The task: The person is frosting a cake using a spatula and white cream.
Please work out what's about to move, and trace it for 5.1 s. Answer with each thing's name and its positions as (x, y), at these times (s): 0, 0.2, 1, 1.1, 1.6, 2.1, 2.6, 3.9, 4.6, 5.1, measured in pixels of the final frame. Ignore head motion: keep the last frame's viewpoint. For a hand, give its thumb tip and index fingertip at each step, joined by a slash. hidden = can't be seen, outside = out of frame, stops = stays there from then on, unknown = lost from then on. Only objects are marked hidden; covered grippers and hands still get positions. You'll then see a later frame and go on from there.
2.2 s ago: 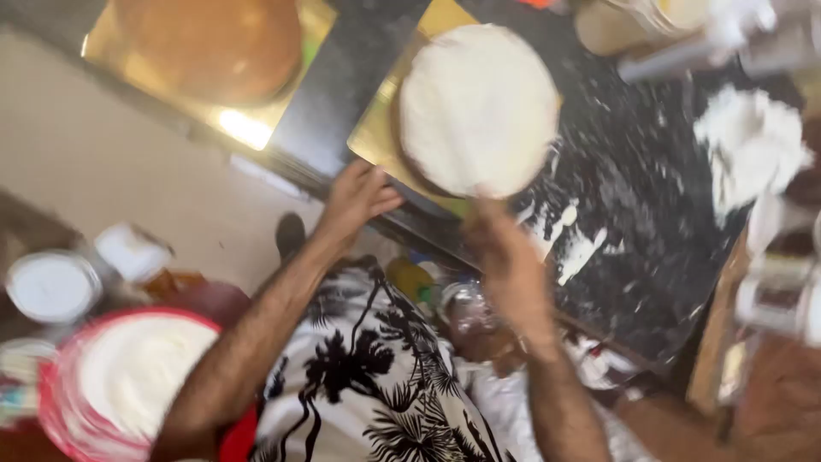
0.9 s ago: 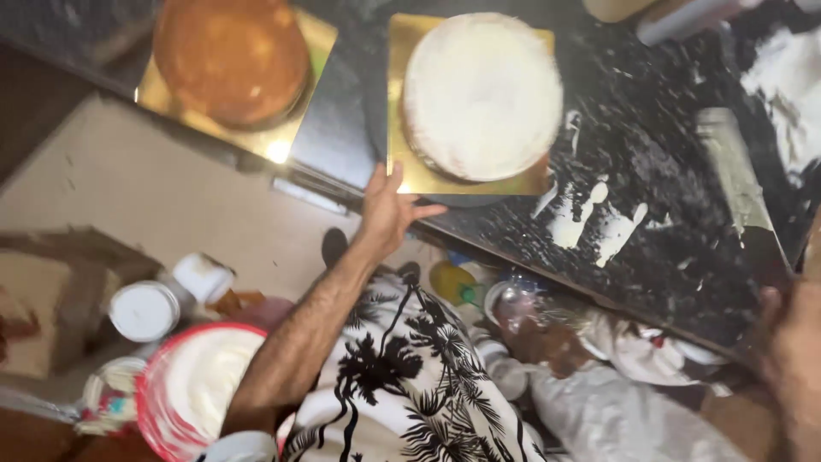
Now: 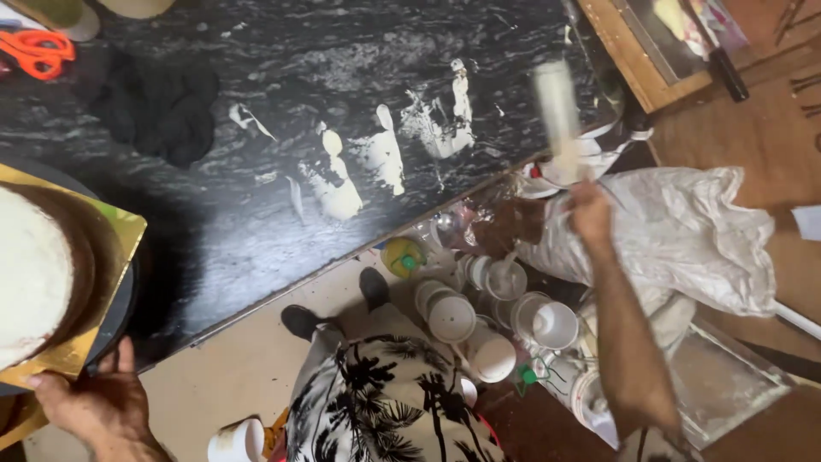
white frosted cake on gold board and turntable: (19, 276) outside outside stops
blue-handled icing spatula: (562, 135) (499, 116) (378, 121) (343, 171) (375, 16) (313, 275) (413, 167) (502, 116) (330, 82) (306, 15)
black cloth: (154, 109) (154, 109) (154, 109) (154, 109) (128, 100) (174, 307) (169, 342) (217, 326) (169, 336) (163, 327)
left hand: (22, 378)/(49, 338) (22, 370)/(44, 337) (205, 302)/(210, 283) (233, 255)/(225, 245) (137, 97)/(102, 83) (180, 301)/(175, 294) (181, 299)/(170, 306) (177, 300)/(172, 315) (158, 301)/(153, 309) (158, 313)/(147, 310)
right hand: (570, 202)/(564, 190) (516, 198)/(507, 187) (425, 187)/(421, 180) (401, 207)/(395, 221) (412, 82)/(418, 55) (384, 290)/(373, 268) (418, 242)/(416, 206) (529, 170)/(535, 150) (378, 161)/(375, 128) (342, 88)/(335, 57)

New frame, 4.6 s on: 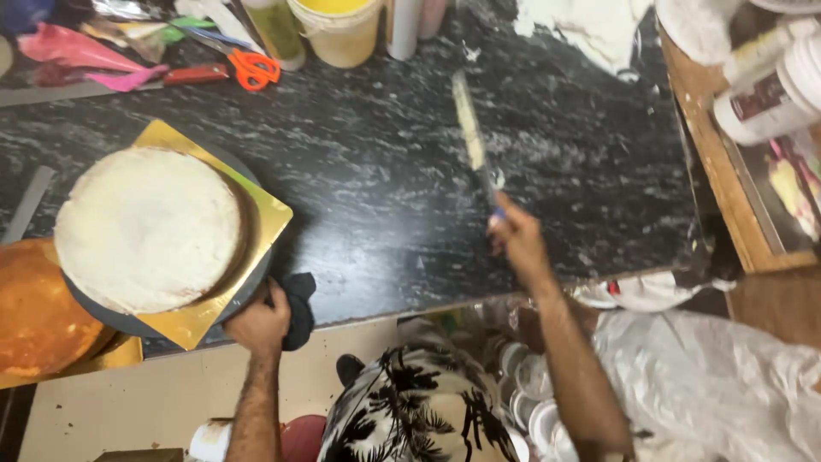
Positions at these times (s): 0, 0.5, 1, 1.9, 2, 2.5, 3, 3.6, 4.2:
blue-handled icing spatula: (476, 148) (460, 86) (470, 232) (585, 224) (464, 214) (502, 173) (425, 185) (405, 158) (321, 428)
black cloth: (295, 308) (293, 300) (271, 300) (294, 291) (309, 279) (284, 292) (275, 304) (332, 333) (314, 364)
left hand: (275, 278)/(266, 283) (270, 288)/(262, 283) (266, 283)/(261, 280) (263, 266)/(259, 274) (276, 260)/(273, 271) (272, 273)/(262, 268) (262, 297)/(257, 289) (359, 279)/(343, 267) (329, 318)/(333, 306)
right hand: (494, 219)/(498, 192) (472, 153)/(474, 129) (477, 294)/(492, 257) (577, 283)/(571, 283) (498, 295)/(502, 275) (532, 231)/(534, 221) (482, 248)/(477, 225) (447, 198)/(443, 183) (417, 391)/(427, 387)

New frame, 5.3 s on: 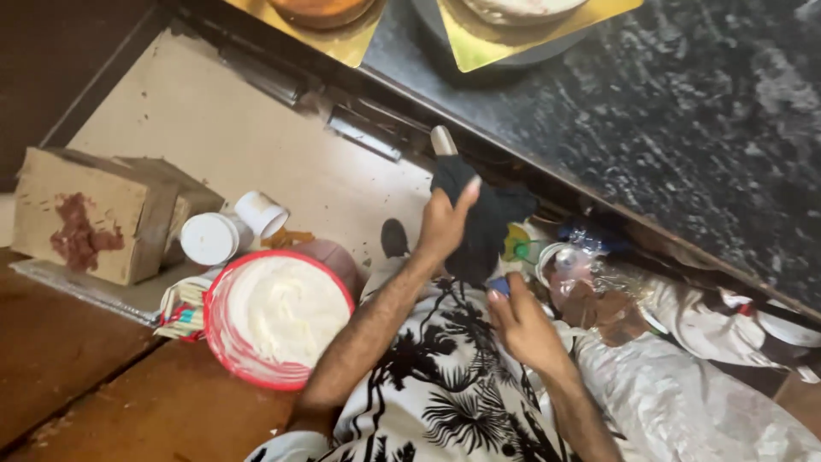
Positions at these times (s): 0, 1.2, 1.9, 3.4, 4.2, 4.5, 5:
blue-handled icing spatula: (470, 212) (604, 82) stops
black cloth: (481, 225) (466, 236) (504, 275) (544, 248) (556, 270) (610, 211) (815, 164)
left hand: (471, 180)/(465, 191) (465, 227)/(472, 203) (395, 205)/(392, 194) (516, 221)/(545, 221) (556, 243)/(572, 260) (604, 255)/(598, 235) (575, 215)/(561, 206)
right hand: (492, 289)/(502, 281) (489, 242)/(494, 206) (573, 320)/(567, 300) (525, 324)/(531, 277) (554, 277)/(602, 255) (633, 237)/(635, 221) (772, 213)/(817, 186)

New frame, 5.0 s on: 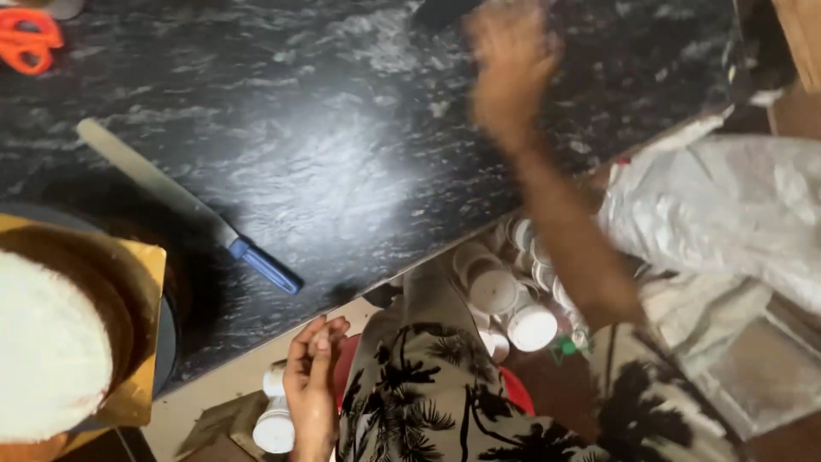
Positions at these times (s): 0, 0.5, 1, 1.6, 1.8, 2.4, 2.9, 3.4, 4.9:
blue-handled icing spatula: (192, 209) (192, 209) (192, 209) (279, 294) (360, 302) outside outside outside outside
black cloth: (455, 13) (459, 194) (269, 382) (334, 329) (361, 310) (249, 256) (248, 260) (235, 260) (230, 251)
left hand: (326, 342)/(327, 320) (345, 333)/(357, 313) (234, 369)/(256, 345) (336, 315)/(301, 284) (339, 278)/(330, 272) (242, 240)/(215, 263) (238, 244)/(217, 258) (229, 240)/(211, 261) (227, 238)/(203, 250)
right hand: (485, 79)/(479, 25) (478, 202)/(480, 195) (242, 242)/(244, 214) (360, 321)/(365, 312) (405, 328)/(407, 325) outside outside (548, 80)/(553, 31) (552, 76)/(562, 9)

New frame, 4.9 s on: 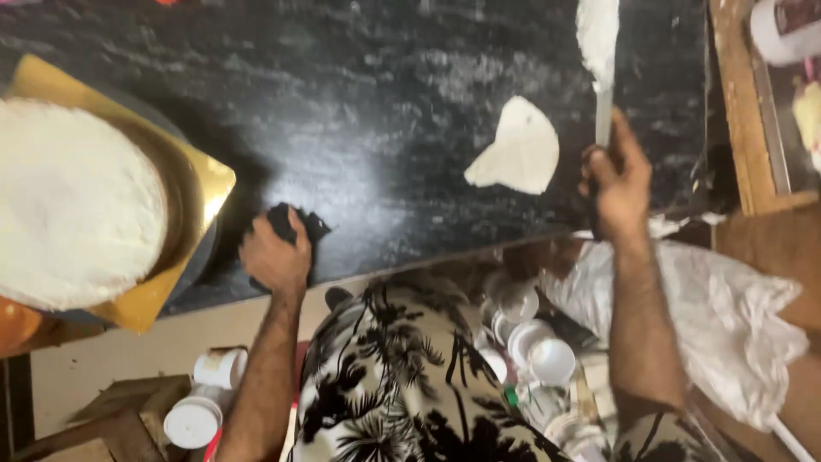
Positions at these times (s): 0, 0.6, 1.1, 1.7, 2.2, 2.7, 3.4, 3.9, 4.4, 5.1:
blue-handled icing spatula: (604, 103) (590, 169) (569, 182) (545, 187) (467, 189) (539, 174) (452, 181) (510, 161) (552, 189) (532, 195)
left hand: (293, 214)/(269, 218) (292, 240)/(287, 223) (275, 251)/(275, 247) (266, 251)/(240, 240) (272, 245)/(234, 236) (264, 242)/(249, 230) (260, 238)/(252, 227) (268, 237)/(248, 224) (270, 237)/(236, 233) (262, 244)/(226, 248)
right hand: (587, 159)/(604, 117) (594, 224)/(597, 218) (575, 232)/(583, 209) (546, 232)/(554, 201) (504, 229)/(501, 197) (565, 223)/(564, 213) (541, 230)/(555, 191) (507, 224)/(517, 187) (558, 228)/(565, 203) (560, 215)/(578, 197)

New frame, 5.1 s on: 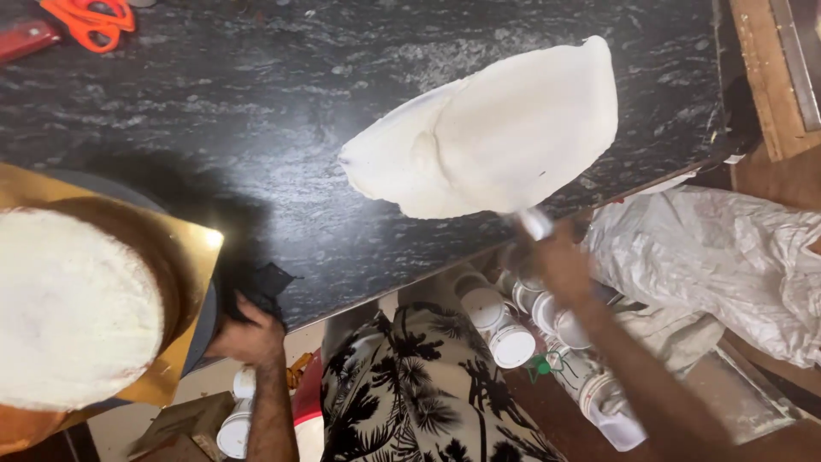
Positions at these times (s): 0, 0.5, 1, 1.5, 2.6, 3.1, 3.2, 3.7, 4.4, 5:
blue-handled icing spatula: (516, 199) (563, 143) (447, 163) (400, 214) (578, 156) (590, 111) (493, 154) (458, 193) (521, 130) (557, 136)
left hand: (244, 292)/(208, 300) (282, 285)/(260, 251) (273, 278)/(251, 249) (263, 277)/(243, 251) (269, 274)/(249, 249) (263, 272)/(246, 249) (262, 272)/(245, 247) (259, 274)/(243, 250) (266, 277)/(249, 252) (266, 273)/(251, 255)
right hand: (549, 212)/(566, 188) (545, 223)/(559, 174) (464, 207)/(462, 182) (430, 254)/(425, 221) (573, 209)/(576, 175) (558, 172)/(569, 146) (518, 189)/(516, 162) (489, 235)/(474, 202) (517, 174)/(520, 177) (547, 178)/(551, 194)

